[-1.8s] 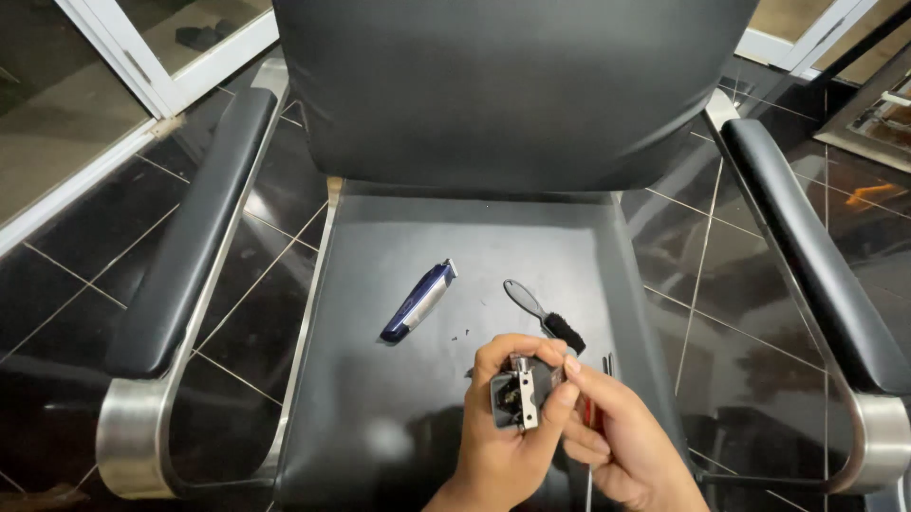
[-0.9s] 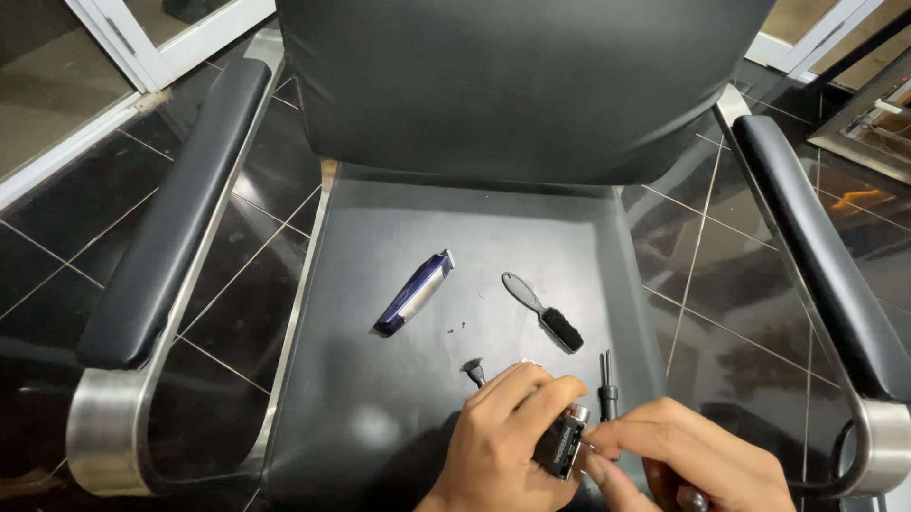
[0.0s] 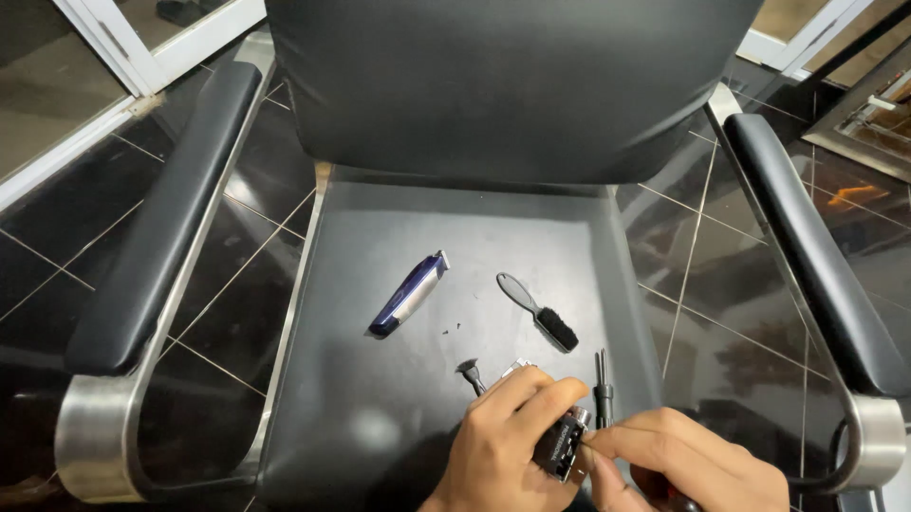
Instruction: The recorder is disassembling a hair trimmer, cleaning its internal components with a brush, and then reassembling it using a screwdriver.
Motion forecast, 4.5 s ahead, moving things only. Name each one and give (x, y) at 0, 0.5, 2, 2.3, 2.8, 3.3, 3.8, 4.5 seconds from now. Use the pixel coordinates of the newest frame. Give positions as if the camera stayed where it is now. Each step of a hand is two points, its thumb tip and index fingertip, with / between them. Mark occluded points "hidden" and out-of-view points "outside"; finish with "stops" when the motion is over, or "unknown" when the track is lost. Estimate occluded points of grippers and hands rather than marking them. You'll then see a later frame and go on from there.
black and silver hair clipper: (558, 442) (561, 445) (574, 489) (574, 494) (574, 494) (567, 492) stops
red-handled screwdriver: (683, 503) (687, 499) (688, 502) (685, 507) (704, 511) hidden hidden hidden
left hand: (570, 467)/(579, 392) (575, 464)/(581, 395) (603, 475)/(578, 435) (597, 474)/(579, 443) (595, 478)/(577, 441) (593, 475)/(571, 437) (597, 484)/(571, 435) (597, 488)/(577, 445)
right hand: (591, 456)/(597, 438) (591, 459)/(599, 444) outside/(597, 461) outside/(597, 471) outside/(602, 474) outside/(598, 480) outside/(598, 484) outside/(602, 492)

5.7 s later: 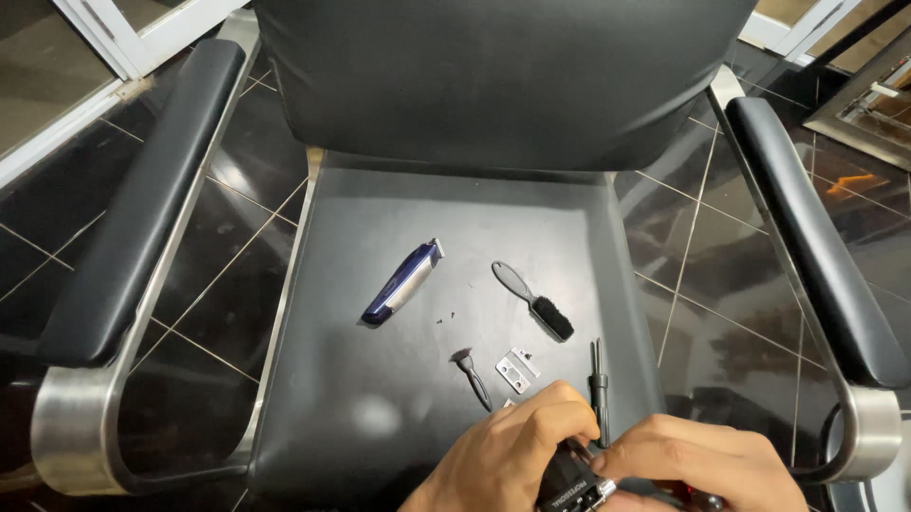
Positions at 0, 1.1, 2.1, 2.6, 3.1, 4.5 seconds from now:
black and silver hair clipper: (569, 482) (582, 493) (588, 497) (558, 468) (572, 479) (493, 407)
red-handled screwdriver: (705, 499) (701, 500) (702, 500) (698, 501) (694, 502) (643, 345)
left hand: (602, 471)/(573, 435) (597, 471)/(580, 438) (597, 472)/(578, 448) (602, 496)/(581, 477) (604, 484)/(577, 470) (492, 324)/(497, 336)
right hand: (616, 509)/(613, 478) outside/(613, 482) (637, 509)/(622, 478) outside/(624, 502) (656, 509)/(634, 488) (621, 335)/(636, 342)

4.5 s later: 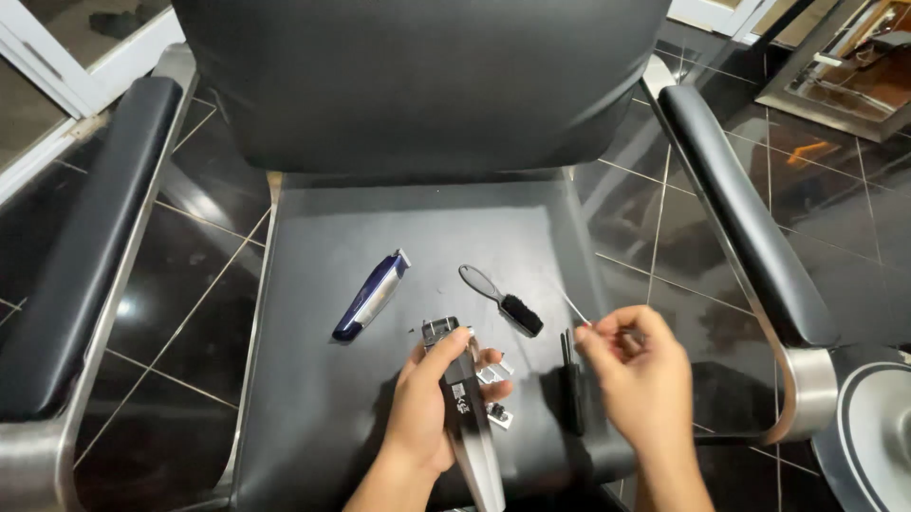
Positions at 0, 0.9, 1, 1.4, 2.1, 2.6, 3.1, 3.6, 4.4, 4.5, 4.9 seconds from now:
black and silver hair clipper: (467, 412) (478, 421) (479, 426) (477, 431) (461, 436) (464, 438) (465, 438) (467, 437) (458, 431) stops
red-handled screwdriver: (604, 336) (558, 341) stops
black screwdriver: (571, 375) (571, 375) (572, 363) (603, 359) (566, 414) (572, 419) (571, 422) (577, 420) (567, 404) (566, 403) (566, 388)
left hand: (459, 331)/(466, 342) (485, 381)/(503, 374) (496, 393)/(502, 375) (486, 378)/(494, 381) (469, 386)/(479, 386) (478, 391)/(488, 391) (478, 393)/(492, 399) (492, 402)/(500, 401) (484, 379)/(502, 389) (485, 380)/(503, 388) (479, 371)/(497, 386)
right hand: (585, 327)/(601, 333) (564, 337)/(596, 332) (559, 356)/(590, 350) (593, 360)/(607, 349) (572, 430)/(563, 410) (579, 435)/(576, 414) (582, 430)/(577, 422) (582, 434)/(585, 420) (559, 430)/(574, 406) (562, 418)/(568, 409) (559, 407)/(568, 389)

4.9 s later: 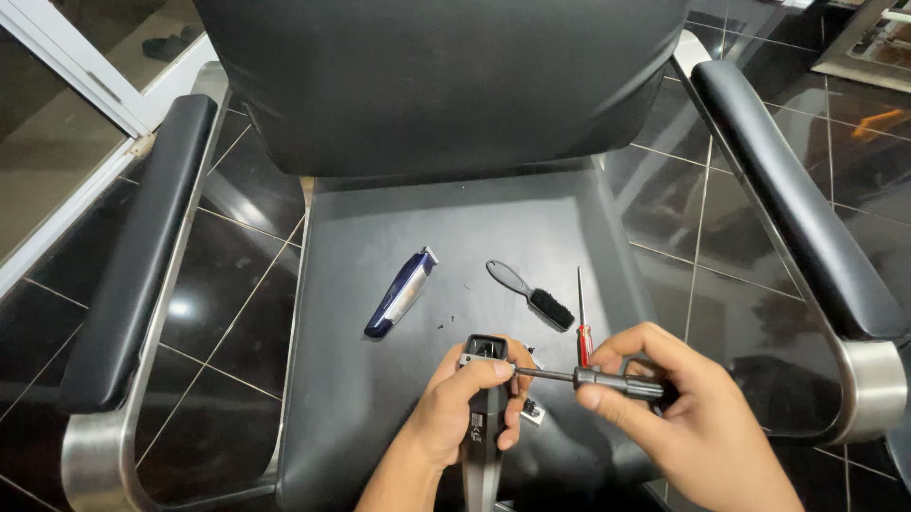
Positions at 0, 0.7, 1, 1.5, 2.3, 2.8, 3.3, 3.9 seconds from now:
black and silver hair clipper: (483, 421) (483, 414) (484, 417) (488, 415) (489, 419) (490, 419) (493, 418) (501, 421)
black screwdriver: (589, 380) (585, 361) (587, 368) (589, 363) (591, 369) (596, 365) (598, 362) (590, 453)
left hand: (503, 364)/(522, 379) (486, 339)/(518, 366) (465, 319)/(520, 360) (472, 321)/(520, 357) (500, 348)/(519, 371) (509, 354)/(524, 371) (511, 354)/(525, 367) (515, 347)/(535, 369)
right hand: (586, 400)/(596, 381) (606, 367)/(611, 359) (617, 364)/(611, 363) (617, 372)/(617, 351) (620, 367)/(621, 347) (620, 369)/(621, 353) (616, 367)/(627, 349) (555, 393)/(550, 352)

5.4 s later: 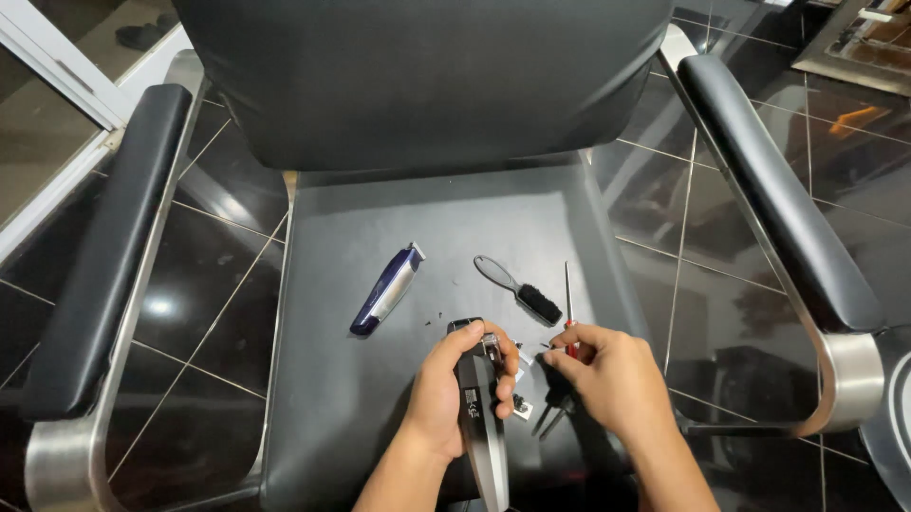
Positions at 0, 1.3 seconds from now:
black screwdriver: (564, 400) (576, 429)
left hand: (473, 324)/(500, 350) (496, 333)/(522, 365)

